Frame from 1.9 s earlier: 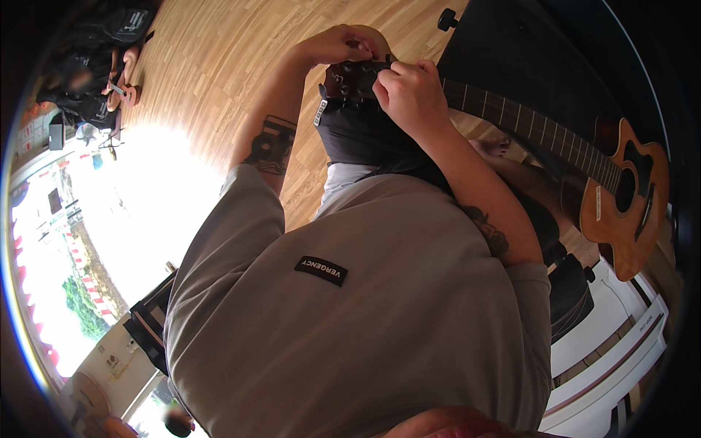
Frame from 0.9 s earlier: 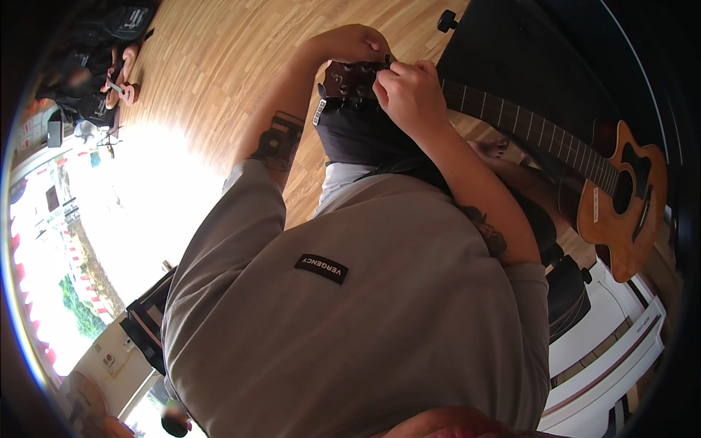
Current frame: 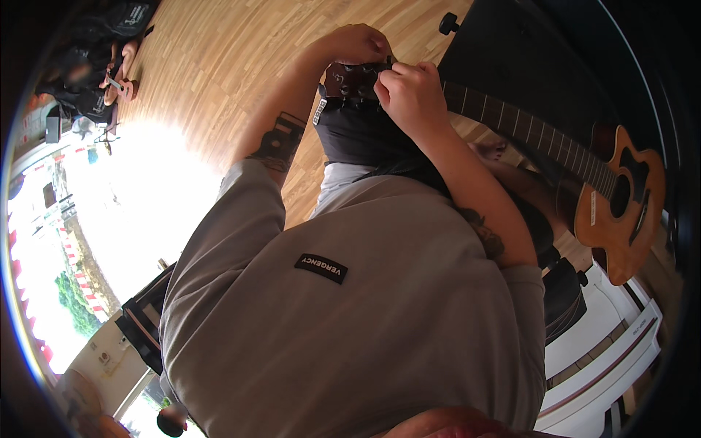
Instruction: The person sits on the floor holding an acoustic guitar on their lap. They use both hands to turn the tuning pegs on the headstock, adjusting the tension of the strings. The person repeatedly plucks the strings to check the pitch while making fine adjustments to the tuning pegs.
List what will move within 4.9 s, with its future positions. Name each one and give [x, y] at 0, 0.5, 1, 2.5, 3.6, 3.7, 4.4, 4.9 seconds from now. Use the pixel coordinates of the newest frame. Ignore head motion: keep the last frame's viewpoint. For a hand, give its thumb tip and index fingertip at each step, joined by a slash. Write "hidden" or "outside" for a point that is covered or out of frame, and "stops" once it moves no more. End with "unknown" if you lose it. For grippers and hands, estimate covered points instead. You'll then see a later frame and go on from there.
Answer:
left hand: [382, 60]/[383, 55] [379, 59]/[366, 56] [376, 59]/[373, 57] [379, 58]/[378, 54] [374, 56]/[377, 50] [377, 56]/[384, 50] [379, 57]/[372, 54] [384, 61]/[384, 58]

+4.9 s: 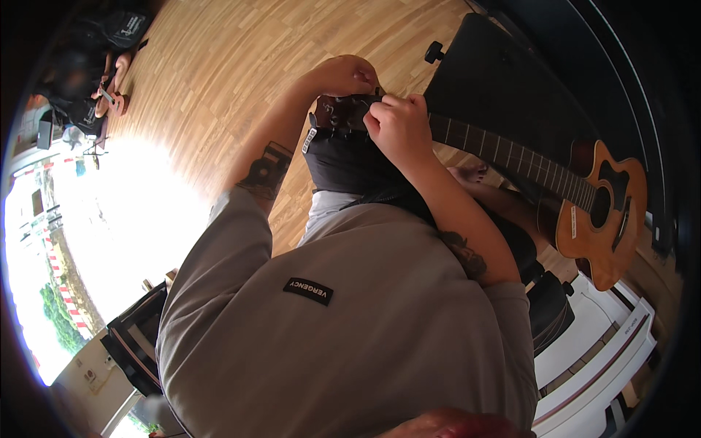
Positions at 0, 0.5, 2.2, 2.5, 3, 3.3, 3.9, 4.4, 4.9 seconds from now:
left hand: [372, 91]/[372, 88] [365, 89]/[360, 86] [363, 89]/[373, 86] [369, 89]/[356, 85] [371, 89]/[368, 86] [363, 90]/[351, 84] [369, 86]/[368, 83] [366, 84]/[359, 80] [362, 89]/[357, 87]

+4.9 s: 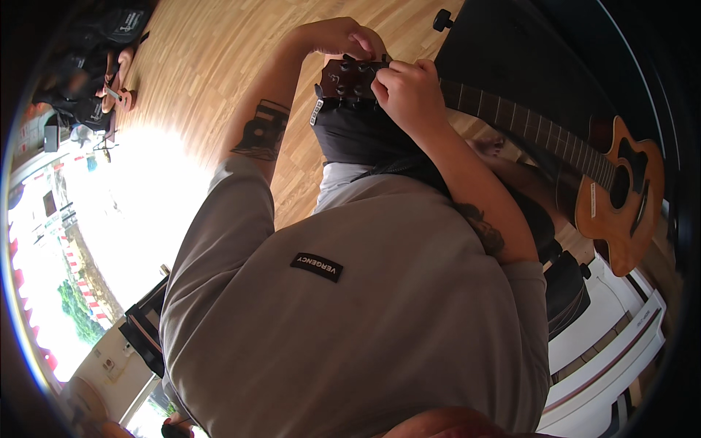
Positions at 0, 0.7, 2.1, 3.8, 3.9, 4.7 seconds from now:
left hand: [370, 58]/[366, 57] [360, 69]/[353, 58] [364, 71]/[358, 62] [360, 67]/[358, 60] [361, 68]/[360, 61] [361, 73]/[363, 60]
right hand: [376, 82]/[385, 87] [376, 77]/[385, 82] [372, 73]/[384, 74] [374, 81]/[375, 75] [373, 82]/[375, 76] [377, 84]/[389, 92]

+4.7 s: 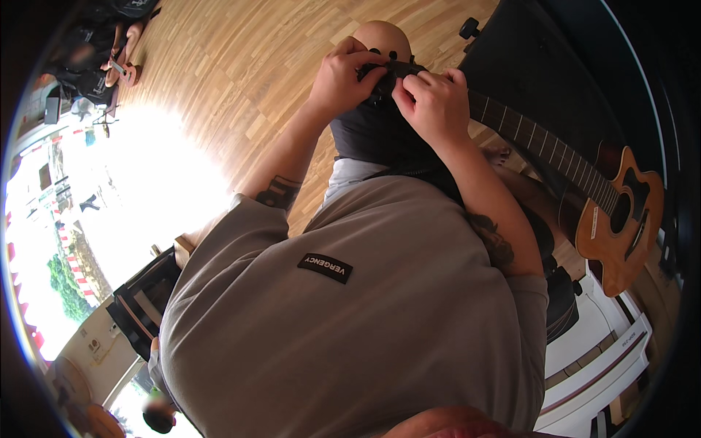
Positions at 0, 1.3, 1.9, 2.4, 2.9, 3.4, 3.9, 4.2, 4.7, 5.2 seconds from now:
left hand: [382, 70]/[385, 58] [391, 55]/[399, 57] [375, 63]/[380, 56] [387, 74]/[383, 57] [387, 71]/[385, 56] [390, 71]/[380, 68] [389, 78]/[382, 74] [390, 77]/[383, 72] stops
right hand: [398, 84]/[410, 93] [398, 89]/[412, 97] [397, 86]/[408, 94] [393, 82]/[406, 89] [401, 79]/[401, 72] [398, 76]/[403, 80] [401, 76]/[405, 81] [399, 72]/[403, 73] stops

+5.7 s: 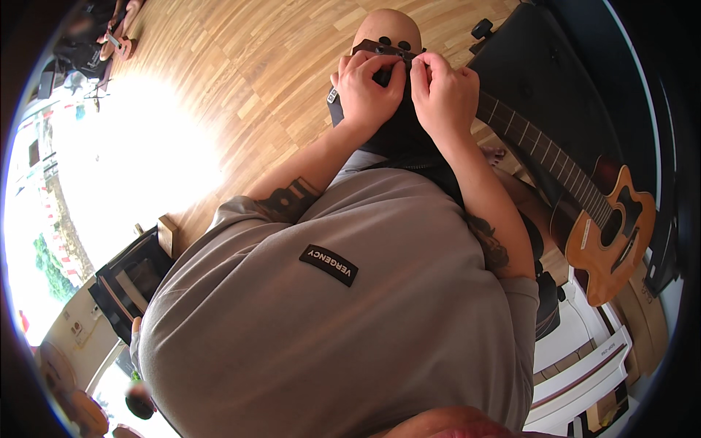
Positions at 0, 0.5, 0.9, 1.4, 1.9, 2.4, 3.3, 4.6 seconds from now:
left hand: [400, 67]/[398, 61] [398, 65]/[396, 63] [394, 60]/[388, 60] [389, 56]/[385, 54] [389, 53]/[386, 51] [392, 44]/[389, 49] [391, 54]/[386, 48] [388, 65]/[383, 57]
right hand: [414, 61]/[417, 63] [409, 63]/[413, 67] [407, 68]/[409, 67] [403, 69]/[405, 68] [406, 65]/[409, 66] [408, 64]/[415, 71] [406, 65]/[412, 71] [412, 63]/[414, 67]

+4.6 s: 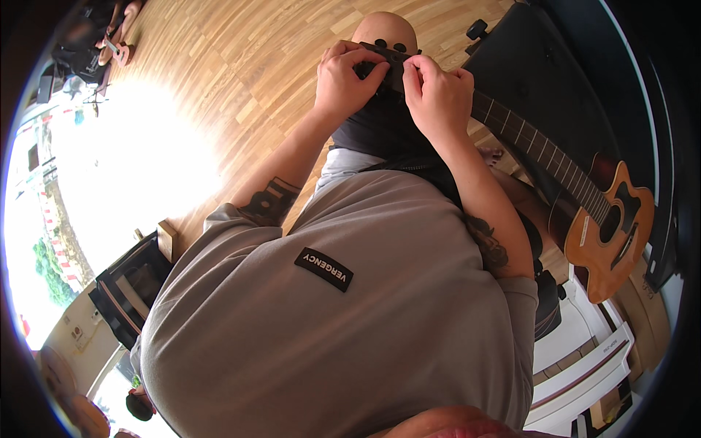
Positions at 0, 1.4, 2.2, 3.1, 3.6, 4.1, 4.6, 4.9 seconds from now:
acoustic guitar: [594, 203] [594, 201] [604, 208] [596, 196] [585, 178] [586, 176] [589, 183] [592, 186]
left hand: [384, 67]/[379, 60] [402, 63]/[402, 51] [380, 55]/[387, 47] [381, 64]/[383, 56] [387, 57]/[391, 49] [382, 63]/[387, 62] [381, 62]/[387, 57] [390, 64]/[396, 54]
right hand: [407, 64]/[410, 69] [412, 76]/[417, 68] [394, 85]/[399, 57] [399, 76]/[402, 72] [402, 65]/[400, 59] [400, 79]/[393, 67] [395, 78]/[400, 69] [402, 76]/[406, 69]

